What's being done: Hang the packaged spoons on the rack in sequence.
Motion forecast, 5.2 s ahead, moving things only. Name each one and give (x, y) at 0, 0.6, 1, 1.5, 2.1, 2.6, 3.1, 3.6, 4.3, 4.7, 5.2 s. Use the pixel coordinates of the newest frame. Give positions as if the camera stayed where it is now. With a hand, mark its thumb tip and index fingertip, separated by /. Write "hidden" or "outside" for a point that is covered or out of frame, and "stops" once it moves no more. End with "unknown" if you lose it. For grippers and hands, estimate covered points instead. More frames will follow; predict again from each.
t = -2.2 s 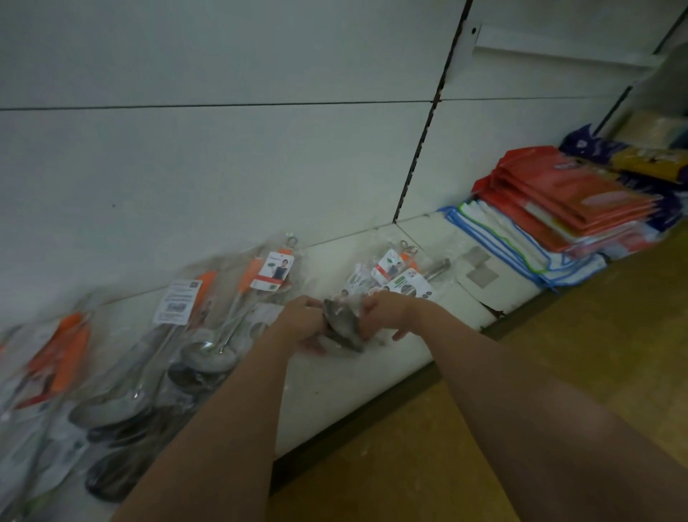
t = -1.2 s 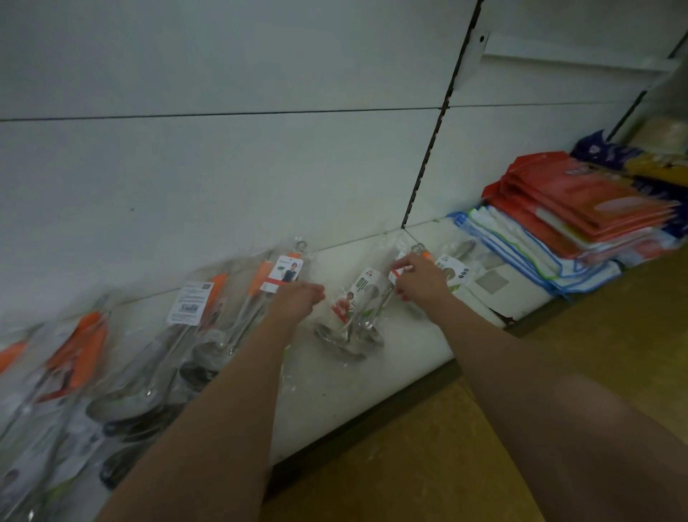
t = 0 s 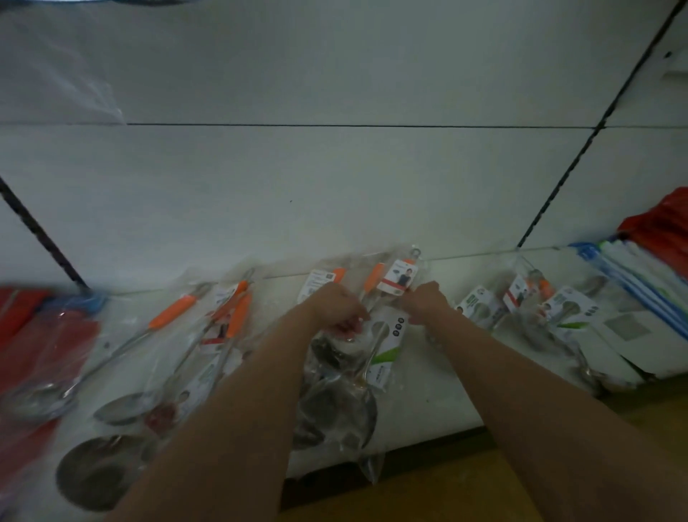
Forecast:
packaged steel spatula with white and green card: (376, 350) (369, 349) (407, 329) (363, 308) (363, 293) (440, 143) hidden hidden hidden hidden hidden
orange-handled ladle with picture label: (376, 301) (363, 270) (385, 268) hidden hidden hidden hidden hidden hidden hidden hidden
left hand: (365, 317)/(364, 322) (368, 290)/(369, 287) (399, 275)/(394, 278) (348, 157)/(349, 158) (376, 139)/(359, 150) unknown
right hand: (391, 299)/(418, 293) (394, 297)/(404, 304) (433, 267)/(441, 280) (359, 213)/(399, 200) (349, 195)/(351, 198) unknown

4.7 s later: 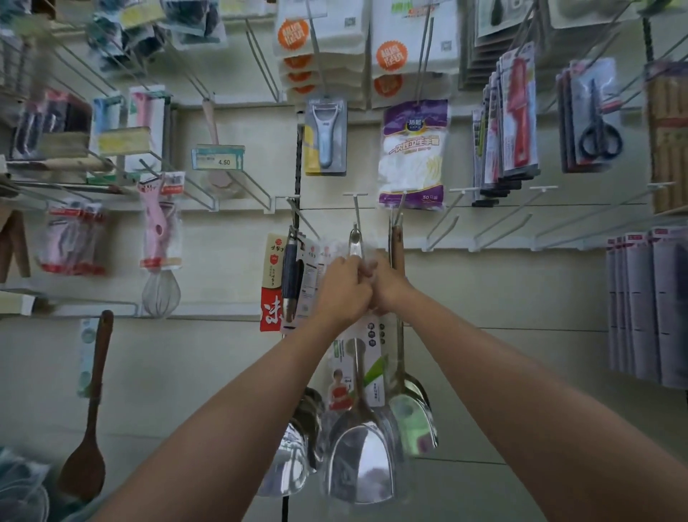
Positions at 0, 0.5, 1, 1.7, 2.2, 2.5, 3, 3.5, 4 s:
packaged steel spatula with white and green card: (358, 366) (324, 455) (324, 455) (324, 455) (324, 455) (324, 455) (324, 455) hidden hidden
left hand: (361, 279)/(368, 273) (431, 349)/(443, 349) (478, 475)/(486, 481) outside outside outside outside outside outside
right hand: (363, 291)/(373, 260) (447, 338)/(453, 321) (485, 458)/(489, 454) outside outside outside outside outside outside

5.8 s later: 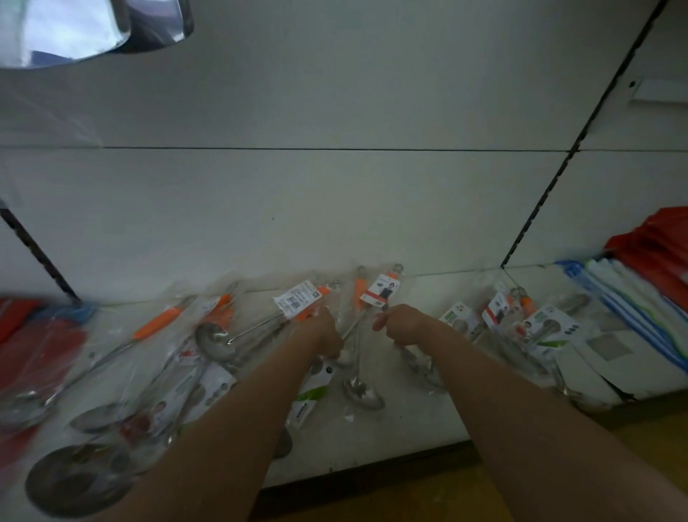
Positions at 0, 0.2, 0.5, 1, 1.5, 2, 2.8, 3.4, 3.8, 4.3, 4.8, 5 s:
orange-handled ladle with picture label: (363, 314) (357, 329) (353, 332) (346, 339) (331, 331) (330, 336) (394, 228) outside hidden hidden hidden hidden
left hand: (337, 348)/(317, 311) (335, 370)/(317, 367) (352, 326)/(341, 315) (350, 321)/(348, 318) (318, 294)/(320, 292) (316, 270)/(321, 266) (420, 61)/(421, 61) unknown
right hand: (388, 328)/(378, 324) (383, 322)/(381, 316) (366, 315)/(381, 301) (348, 314)/(353, 306) (342, 282)/(370, 224) (330, 288)/(334, 273) (446, 124)/(474, 93) unknown

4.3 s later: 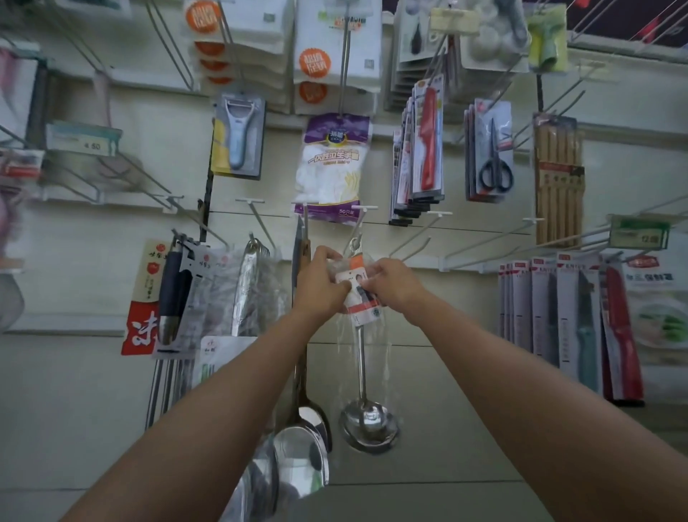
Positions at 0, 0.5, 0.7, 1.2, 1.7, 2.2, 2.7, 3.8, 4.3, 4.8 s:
orange-handled ladle with picture label: (360, 342) (357, 336) (347, 331) (344, 310) stops
left hand: (345, 285)/(340, 258) (344, 293)/(345, 280) (341, 309)/(344, 295) (373, 398)/(376, 385) (385, 470)/(394, 466) outside outside outside outside outside
right hand: (363, 280)/(364, 281) (366, 294)/(358, 289) (373, 307)/(360, 294) (381, 379)/(370, 379) (400, 464)/(386, 463) outside outside outside outside outside

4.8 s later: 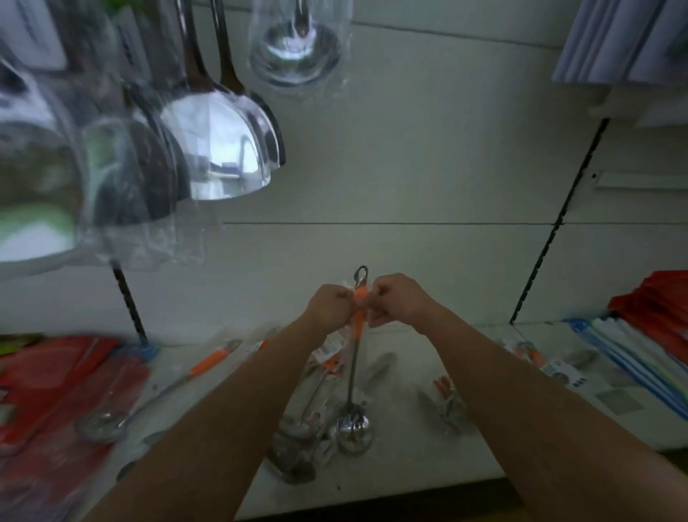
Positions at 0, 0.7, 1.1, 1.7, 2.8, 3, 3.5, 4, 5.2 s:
orange-handled ladle in clear bag: (355, 358) (330, 324) (312, 232) outside outside outside outside outside outside
left hand: (360, 304)/(359, 313) (356, 179)/(342, 172) outside outside unknown
right hand: (365, 304)/(374, 305) (371, 194)/(367, 207) (354, 41)/(377, 34) outside unknown

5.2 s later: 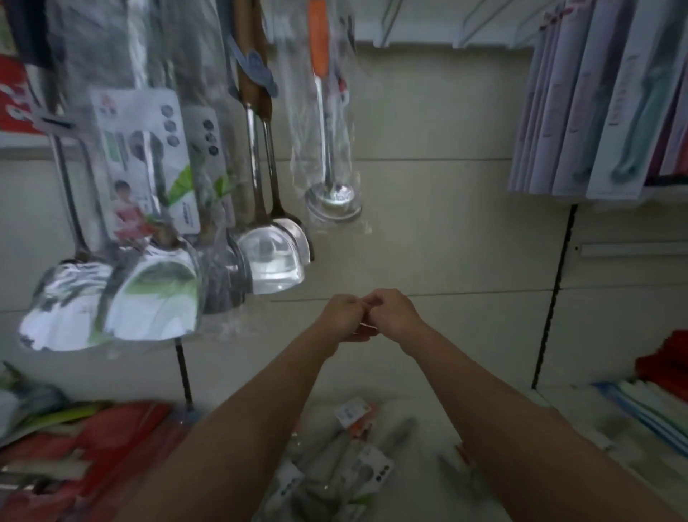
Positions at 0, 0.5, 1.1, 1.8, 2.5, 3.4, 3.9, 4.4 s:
orange-handled ladle with barcode label: (339, 422) (339, 422) (339, 422) (339, 422) (341, 422) (362, 399) (364, 406) (362, 412)
left hand: (368, 306)/(379, 313) (350, 374)/(356, 378) (348, 432)/(351, 437) (352, 426)/(352, 421) (344, 437)/(330, 415) (359, 372)/(360, 379) (362, 383)/(354, 386) (357, 358)/(339, 334)
right hand: (366, 309)/(357, 307) (366, 367)/(357, 363) (378, 427)/(370, 426) (365, 449)/(358, 435) (356, 436)/(357, 439) (373, 393)/(362, 391) (366, 377)/(376, 384) (371, 383)/(374, 367)

